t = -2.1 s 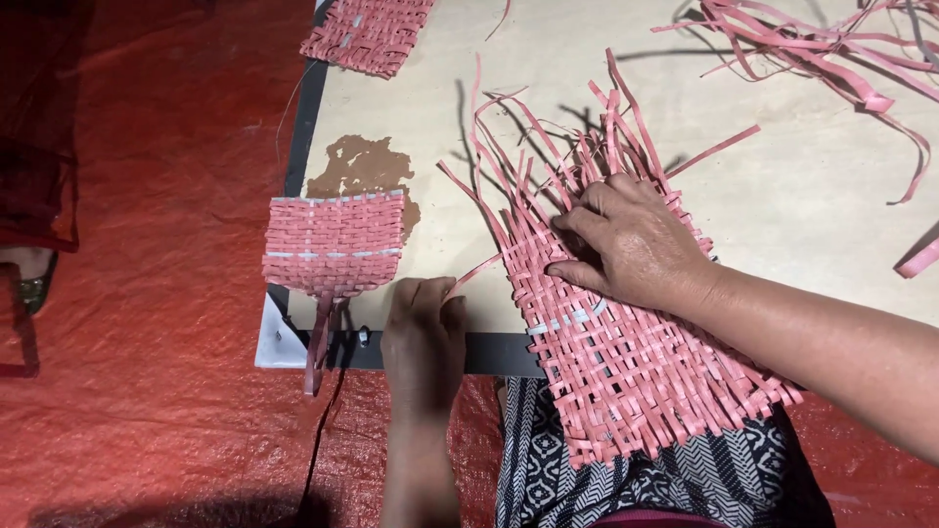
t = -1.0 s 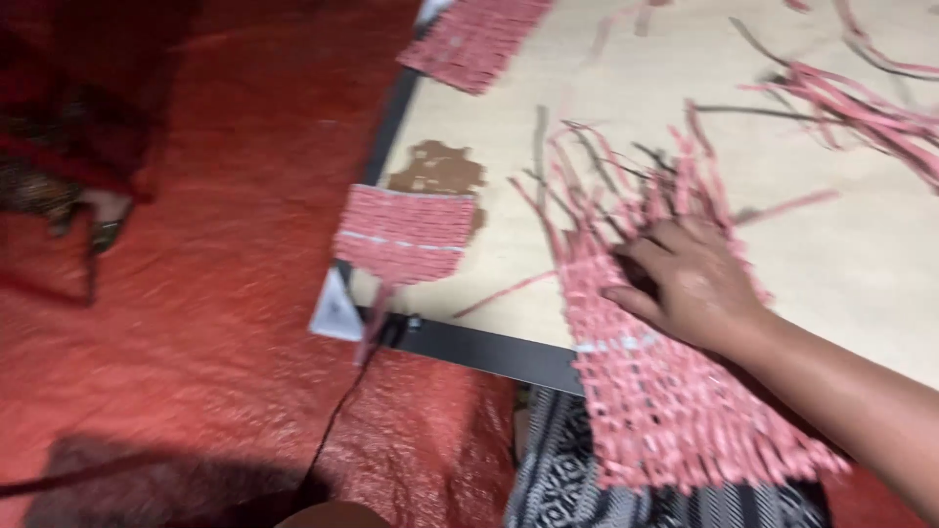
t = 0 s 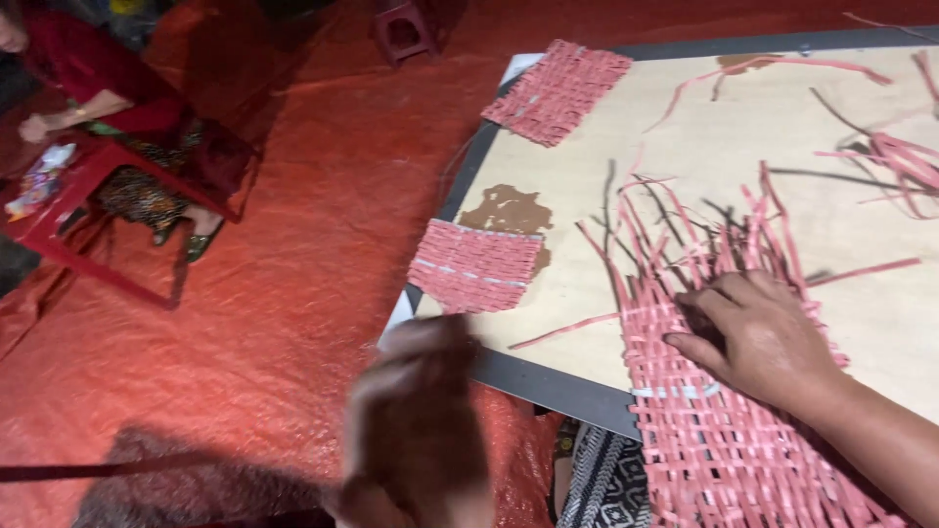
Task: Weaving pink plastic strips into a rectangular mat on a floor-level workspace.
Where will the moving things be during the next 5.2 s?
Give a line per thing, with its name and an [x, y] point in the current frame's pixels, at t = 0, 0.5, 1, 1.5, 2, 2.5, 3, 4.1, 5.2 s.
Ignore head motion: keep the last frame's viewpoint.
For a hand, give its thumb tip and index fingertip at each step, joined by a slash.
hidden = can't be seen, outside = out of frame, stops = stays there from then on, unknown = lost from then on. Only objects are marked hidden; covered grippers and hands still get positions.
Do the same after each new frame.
pink woven mat with long loose strip ends: [729, 384] [716, 367] [735, 389] [730, 390] [727, 389] [724, 393] stops

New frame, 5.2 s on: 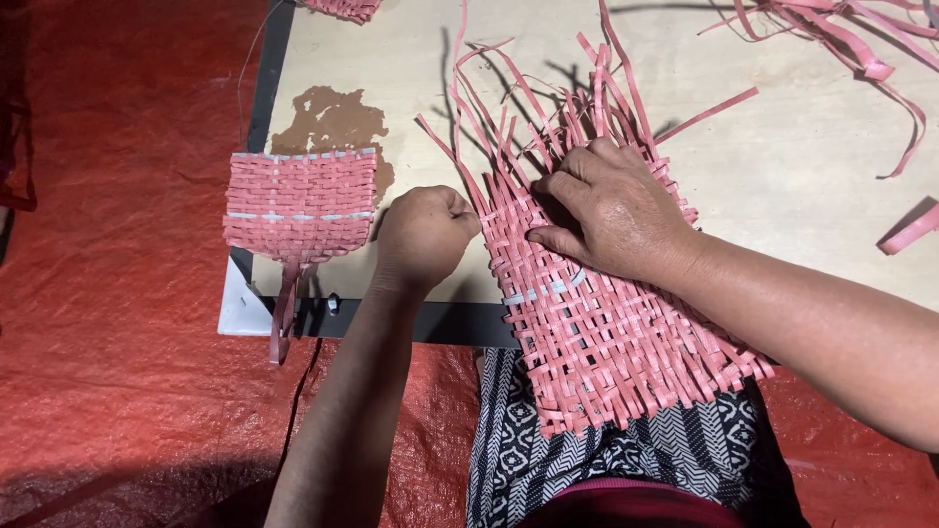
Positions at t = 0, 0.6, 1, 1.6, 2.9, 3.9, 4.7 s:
left hand: [462, 221]/[465, 229] [465, 217]/[463, 231] [467, 217]/[463, 222] [470, 214]/[469, 222] [482, 224]/[488, 217] [493, 212]/[499, 197] [492, 229]/[470, 197]
right hand: [541, 235]/[547, 191] [539, 236]/[546, 193] [540, 235]/[545, 191] [540, 237]/[546, 192] [541, 233]/[547, 188] [550, 211]/[548, 196] [582, 182]/[579, 192]

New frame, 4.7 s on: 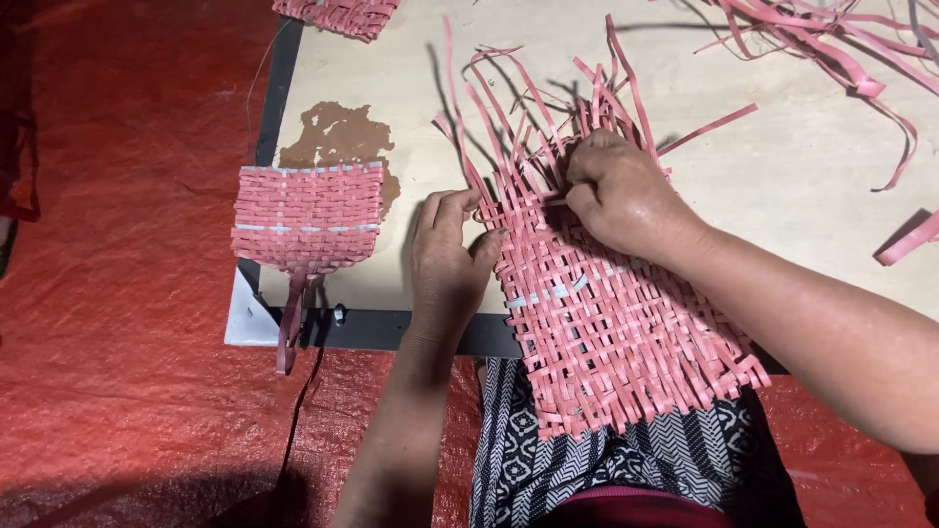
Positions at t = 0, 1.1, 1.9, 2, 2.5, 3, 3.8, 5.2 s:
left hand: [497, 234]/[475, 203] [498, 225]/[481, 237] [499, 228]/[486, 227] [496, 227]/[488, 231] [493, 233]/[482, 237] [500, 229]/[487, 238] [526, 241]/[529, 225] [528, 189]/[526, 182]
right hand: [584, 189]/[581, 198] [569, 198]/[560, 208] [571, 198]/[555, 195] [566, 202]/[546, 192] [556, 220]/[549, 204] [562, 210]/[551, 209] [581, 194]/[565, 170] [596, 179]/[572, 176]

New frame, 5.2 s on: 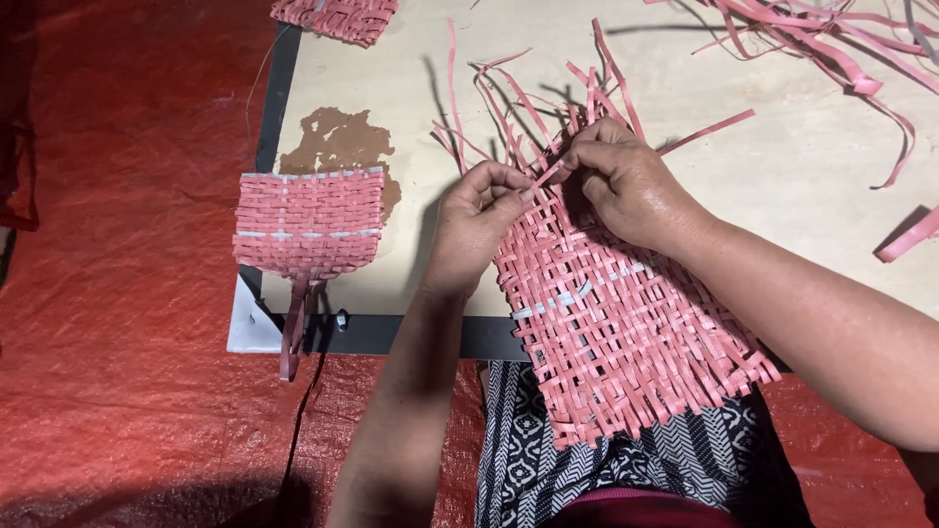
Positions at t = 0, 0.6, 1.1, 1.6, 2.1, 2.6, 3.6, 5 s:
left hand: [527, 191]/[525, 183] [521, 213]/[527, 204] [526, 214]/[534, 204] [519, 210]/[526, 196] [510, 204]/[515, 193] [507, 204]/[512, 193] [502, 202]/[505, 195] [535, 217]/[531, 223]
right hand: [594, 180]/[571, 177] [598, 175]/[568, 178] [596, 179]/[564, 180] [586, 185]/[566, 182] [575, 187]/[561, 185] [555, 207]/[546, 181] [551, 208]/[554, 195] [581, 196]/[570, 178]

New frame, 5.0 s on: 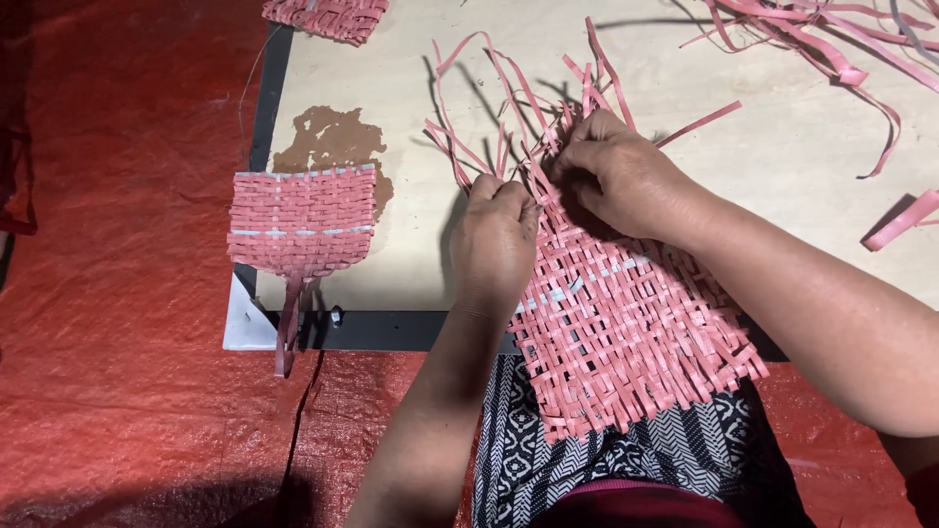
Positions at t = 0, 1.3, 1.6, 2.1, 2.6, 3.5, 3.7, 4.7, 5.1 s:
pink woven mat with long loose strip ends: [599, 279] [598, 276] [599, 282] [601, 280] [605, 280] [611, 280] [611, 279] [628, 269] [632, 275]
left hand: [531, 213]/[527, 219] [522, 206]/[525, 203] [527, 210]/[524, 203] [521, 213]/[526, 207] [521, 214]/[529, 207] [543, 232]/[518, 214] [542, 231]/[519, 221] [571, 227]/[553, 205] [547, 244]/[532, 211]
right hand: [578, 191]/[566, 173] [555, 181]/[558, 176] [577, 192]/[571, 170] [572, 202]/[564, 180] [583, 204]/[571, 187] [586, 204]/[576, 187] [595, 194]/[585, 179] [625, 114]/[602, 117] [732, 191]/[726, 174]

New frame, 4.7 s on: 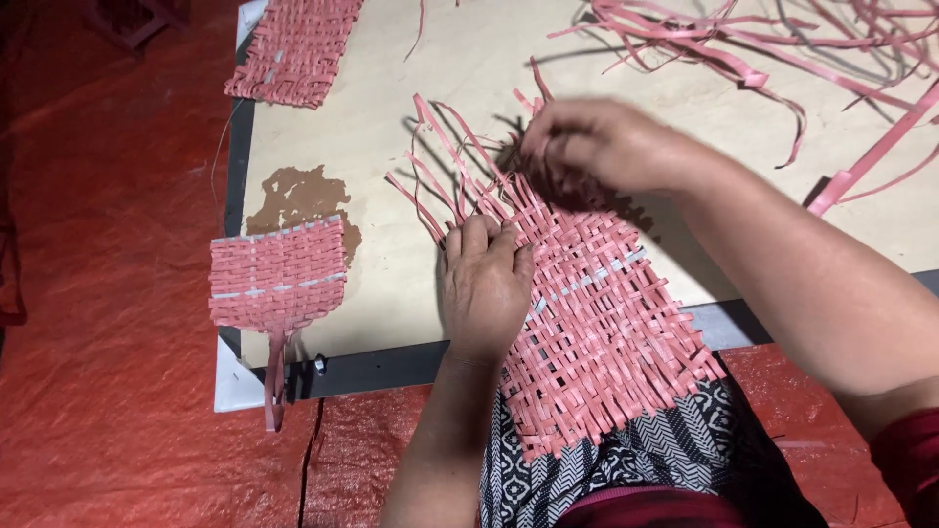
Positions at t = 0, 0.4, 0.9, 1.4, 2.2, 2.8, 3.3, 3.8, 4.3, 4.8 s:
pink woven mat with long loose strip ends: [582, 282] [584, 287] [574, 277] [583, 272] [578, 270] [579, 278] [561, 286] [567, 293] [560, 287] [573, 289]
left hand: [526, 248]/[509, 230] [503, 266]/[487, 238] [585, 267]/[517, 196] [585, 269]/[524, 194] [581, 264]/[536, 199] [585, 267]/[538, 207] [542, 287]/[466, 229] [539, 296]/[474, 229] [519, 279]/[448, 237] [570, 447]/[564, 416]
right hand: [558, 143]/[539, 148] [664, 201]/[657, 187] [578, 208]/[562, 159] [572, 204]/[558, 191] [583, 209]/[572, 175] [591, 212]/[586, 176] [578, 213]/[564, 176] [518, 243]/[508, 227] [524, 233]/[511, 212] [658, 383]/[649, 317]

